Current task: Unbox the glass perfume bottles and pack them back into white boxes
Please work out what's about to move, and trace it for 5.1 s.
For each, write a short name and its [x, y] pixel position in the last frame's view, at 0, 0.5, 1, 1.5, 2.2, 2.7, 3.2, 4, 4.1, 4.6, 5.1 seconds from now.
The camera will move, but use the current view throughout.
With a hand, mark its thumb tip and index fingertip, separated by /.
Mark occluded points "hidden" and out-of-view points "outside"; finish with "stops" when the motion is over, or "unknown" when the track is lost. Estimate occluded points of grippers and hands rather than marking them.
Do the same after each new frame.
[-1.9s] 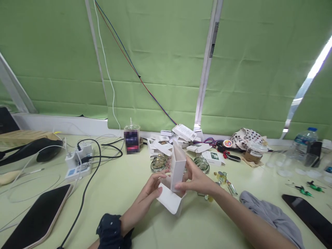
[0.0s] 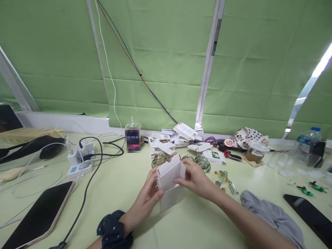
white perfume box with red picture: [170, 196] [171, 195] [171, 194] [171, 189] [158, 184] [137, 177] [133, 180] [135, 178] stops
left hand: [161, 188]/[167, 171] [164, 188]/[167, 178] [163, 188]/[167, 179] [162, 186]/[166, 183] [152, 178]/[148, 171] [143, 175]/[136, 172] [139, 174]/[135, 163] [138, 170]/[130, 163] [137, 169]/[131, 164] [134, 168]/[132, 164] [134, 168]/[132, 164]
right hand: [173, 182]/[177, 177] [180, 184]/[176, 174] [180, 186]/[178, 180] [180, 185]/[178, 184] [206, 163]/[206, 168] [204, 168]/[204, 172] [205, 172]/[205, 175] [219, 177]/[216, 179] [218, 178]/[214, 180] [198, 183]/[195, 184] [227, 193]/[222, 194]

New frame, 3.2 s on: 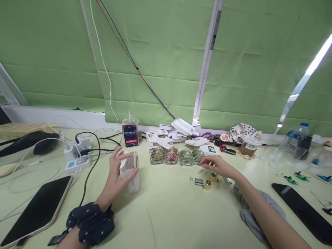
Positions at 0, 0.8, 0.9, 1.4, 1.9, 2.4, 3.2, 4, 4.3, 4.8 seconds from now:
pink glass perfume bottle: [172, 158] [172, 158] [172, 158] [172, 158] [172, 158] [172, 158] [170, 160] [170, 165] [176, 183] [175, 191]
left hand: [137, 168]/[133, 157] [137, 164]/[128, 158] [135, 163]/[129, 159] [133, 162]/[130, 159] [133, 162]/[130, 159] [131, 162]/[130, 159] [130, 163]/[130, 160] [131, 161]/[130, 158] [131, 161]/[130, 159] [136, 164]/[129, 154]
right hand: [201, 165]/[201, 168] [215, 169]/[211, 171] [213, 171]/[210, 172] [195, 175]/[191, 177] [221, 184]/[216, 185] [191, 159]/[189, 159] [173, 152]/[170, 154] [170, 161]/[168, 163] [176, 176]/[173, 181] [175, 186]/[171, 179]

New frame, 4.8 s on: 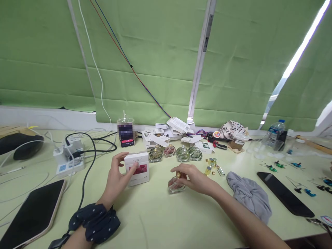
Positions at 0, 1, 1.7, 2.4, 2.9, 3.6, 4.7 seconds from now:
white perfume box with red picture: [137, 169] [138, 168] [138, 169] [138, 169] [138, 169] [145, 175] [144, 177]
pink glass perfume bottle: [176, 185] [178, 184] [178, 184] [177, 185] [176, 185] [162, 162] [142, 166]
gold perfume cap: [204, 179] [204, 179] [186, 168] [179, 176] [179, 176] [175, 148] [148, 165]
left hand: [137, 163]/[128, 153] [138, 162]/[132, 155] [137, 164]/[130, 154] [136, 163]/[131, 156] [134, 163]/[131, 159] [139, 174]/[138, 180] [138, 172]/[137, 177]
right hand: [176, 180]/[171, 174] [199, 168]/[196, 165] [188, 168]/[187, 163] [180, 177]/[178, 175] [178, 180]/[178, 177] [165, 165]/[176, 145] [147, 168]/[144, 165]

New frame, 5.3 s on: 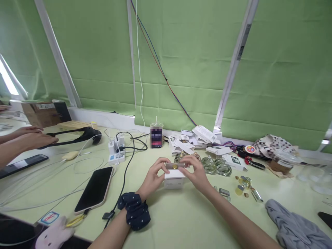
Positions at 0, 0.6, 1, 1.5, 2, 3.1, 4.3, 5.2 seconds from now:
white perfume box with red picture: [174, 178] [175, 176] [176, 176] [176, 175] [176, 176] [151, 158] [144, 151] [141, 150]
left hand: [168, 172]/[168, 176] [171, 169]/[165, 161] [171, 170]/[172, 171] [170, 168]/[172, 163] [170, 168]/[172, 165] [149, 152]/[147, 151] [140, 153]/[134, 140] [143, 154]/[138, 144]
right hand: [180, 167]/[179, 162] [182, 171]/[180, 169] [180, 169]/[178, 167] [181, 163]/[178, 164] [180, 164]/[180, 164] [174, 189]/[171, 182] [175, 186]/[172, 184] [212, 143]/[212, 133]

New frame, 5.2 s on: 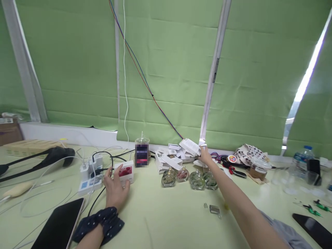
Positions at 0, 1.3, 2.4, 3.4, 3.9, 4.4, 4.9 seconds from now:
white perfume box with yellow picture: [190, 147] [187, 176] [176, 198] [179, 199] [181, 197] [182, 195] [182, 194]
left hand: [127, 177]/[122, 165] [166, 191]/[162, 176] [171, 194]/[171, 186] [174, 202]/[177, 187] [177, 214]/[177, 193] [177, 212]/[178, 191] [176, 207]/[178, 191]
right hand: [200, 157]/[200, 146] [196, 188]/[192, 188] [187, 224]/[188, 195] [191, 208]/[184, 203] [191, 219]/[186, 204] [190, 211]/[187, 205] [190, 211]/[189, 205]

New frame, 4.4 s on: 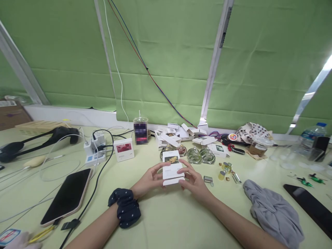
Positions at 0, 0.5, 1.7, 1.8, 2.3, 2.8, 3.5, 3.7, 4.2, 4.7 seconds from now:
white perfume box with yellow picture: [173, 168] [173, 167] [170, 164] [169, 164] [167, 167] [167, 172] [168, 171] [168, 175] [168, 179] [174, 179]
white cardboard insert: hidden hidden hidden hidden hidden [189, 131] [192, 128] [188, 140] [187, 148] [190, 153]
left hand: [169, 181]/[171, 165] [168, 178]/[171, 164] [167, 171]/[160, 152] [166, 171]/[155, 150] [164, 171]/[162, 159] [163, 174]/[162, 161] [165, 174]/[165, 163] [164, 175]/[165, 166] [165, 187]/[163, 182] [168, 192]/[174, 185]
right hand: [180, 181]/[178, 176] [180, 181]/[180, 176] [179, 181]/[175, 181] [180, 180]/[176, 181] [200, 138]/[196, 138] [187, 133]/[189, 130] [197, 134]/[198, 134] [195, 147]/[195, 143] [201, 155]/[194, 146] [201, 152]/[197, 148]

